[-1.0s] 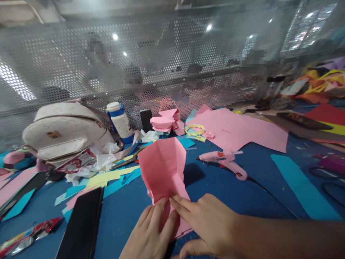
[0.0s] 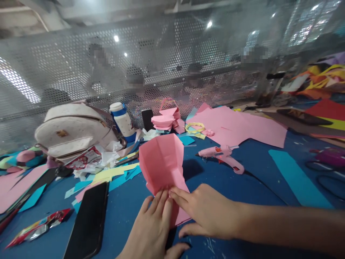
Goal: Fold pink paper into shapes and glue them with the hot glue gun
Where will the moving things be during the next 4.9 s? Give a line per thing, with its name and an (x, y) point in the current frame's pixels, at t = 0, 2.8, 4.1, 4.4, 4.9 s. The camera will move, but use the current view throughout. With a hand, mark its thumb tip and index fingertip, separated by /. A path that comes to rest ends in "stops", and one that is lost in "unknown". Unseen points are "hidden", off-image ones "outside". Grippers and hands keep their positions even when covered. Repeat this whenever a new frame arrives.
right hand: (178, 236)/(171, 194) (185, 211)/(179, 187) (184, 190)/(171, 171) (183, 193)/(171, 181) (176, 202)/(173, 181)

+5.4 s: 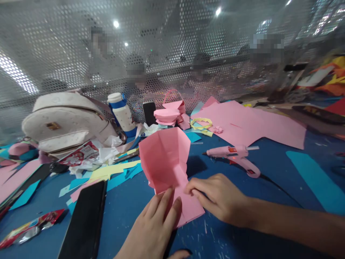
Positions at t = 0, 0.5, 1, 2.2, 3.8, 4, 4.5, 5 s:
folded pink paper box: (169, 173) (165, 175) (158, 173) (158, 169) (163, 170) (163, 171) (173, 185) (176, 185)
pink hot glue gun: (234, 156) (234, 156) (234, 156) (234, 156) (234, 156) (234, 156) (222, 176) (203, 206)
left hand: (190, 256)/(182, 200) (179, 229)/(181, 195) (151, 210)/(167, 196) (175, 193)/(181, 192) (158, 214)/(166, 196) (146, 209)/(163, 192) (156, 226)/(169, 214) (151, 223)/(152, 217)
right hand: (194, 191)/(190, 194) (193, 193)/(186, 177) (191, 200)/(182, 183) (193, 192)/(189, 180) (227, 202)/(230, 207) (256, 170)/(271, 172) unknown

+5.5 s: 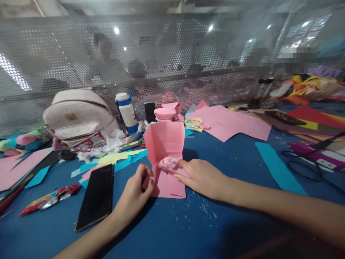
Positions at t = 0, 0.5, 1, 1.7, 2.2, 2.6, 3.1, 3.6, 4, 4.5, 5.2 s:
folded pink paper box: (166, 157) (165, 159) (166, 159) (165, 159) (169, 160) (175, 164) (177, 167) (174, 165) (175, 165) (173, 165) (173, 164)
pink hot glue gun: (171, 165) (169, 160) (171, 161) (171, 163) (181, 162) (184, 162) (185, 160) (184, 158) (185, 158) (185, 153) (186, 156)
left hand: (151, 179)/(151, 177) (150, 179)/(149, 178) (150, 179)/(149, 177) (149, 179)/(150, 178) (156, 196)/(166, 187) (163, 199)/(174, 189) (165, 197)/(173, 193) (164, 197)/(174, 193) (164, 197)/(174, 192) (166, 200)/(174, 194) (201, 245)/(198, 199)
right hand: (176, 174)/(179, 170) (171, 169)/(175, 166) (174, 171)/(178, 167) (174, 171)/(177, 169) (186, 170)/(196, 174) (189, 168)/(201, 172) (192, 168)/(201, 171) (190, 166)/(200, 171) (192, 166)/(206, 172) stops

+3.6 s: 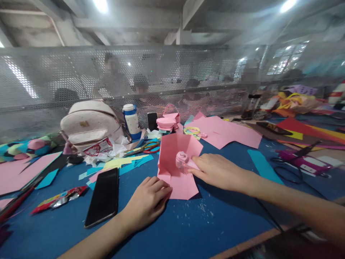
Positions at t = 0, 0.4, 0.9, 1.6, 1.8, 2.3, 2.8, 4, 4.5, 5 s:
pink hot glue gun: (184, 161) (185, 161) (184, 156) (185, 159) (184, 161) (182, 163) (180, 168) (187, 161) (186, 161) (192, 164)
left hand: (167, 196)/(175, 193) (166, 196)/(175, 192) (168, 198)/(175, 193) (199, 234)/(196, 197) (197, 233)/(196, 197) (196, 232)/(197, 198) (196, 231)/(197, 199) (194, 228)/(196, 199) (191, 226)/(194, 201) (176, 202)/(184, 197)
right hand: (188, 167)/(197, 172) (190, 167)/(202, 173) (188, 163)/(199, 172) (190, 164)/(200, 171) (195, 165)/(201, 170) (191, 168)/(194, 167) (187, 173)/(194, 177) (191, 165)/(198, 168) (191, 168)/(198, 173) (195, 168)/(200, 171)

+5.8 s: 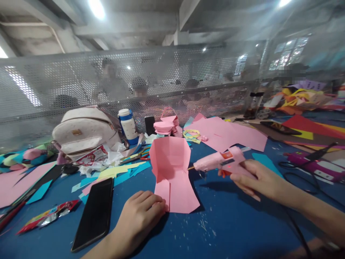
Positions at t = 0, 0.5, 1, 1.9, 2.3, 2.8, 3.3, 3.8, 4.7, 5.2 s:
pink hot glue gun: (225, 161) (216, 146) (216, 150) stops
left hand: (165, 207)/(167, 208) (164, 202)/(168, 206) (147, 197)/(149, 187) (158, 215)/(165, 194) (169, 208)/(177, 202) (182, 205)/(182, 198) (177, 197)/(182, 197) (184, 208)/(180, 194) (178, 202)/(182, 195) unknown
right hand: (226, 172)/(223, 176) (214, 148)/(217, 155) (223, 153)/(223, 151) (208, 199)/(201, 191) (206, 179)/(201, 181) (199, 179)/(190, 175) (198, 189)/(182, 178) (197, 194)/(182, 184) (196, 194)/(181, 185) (191, 194)/(182, 173)

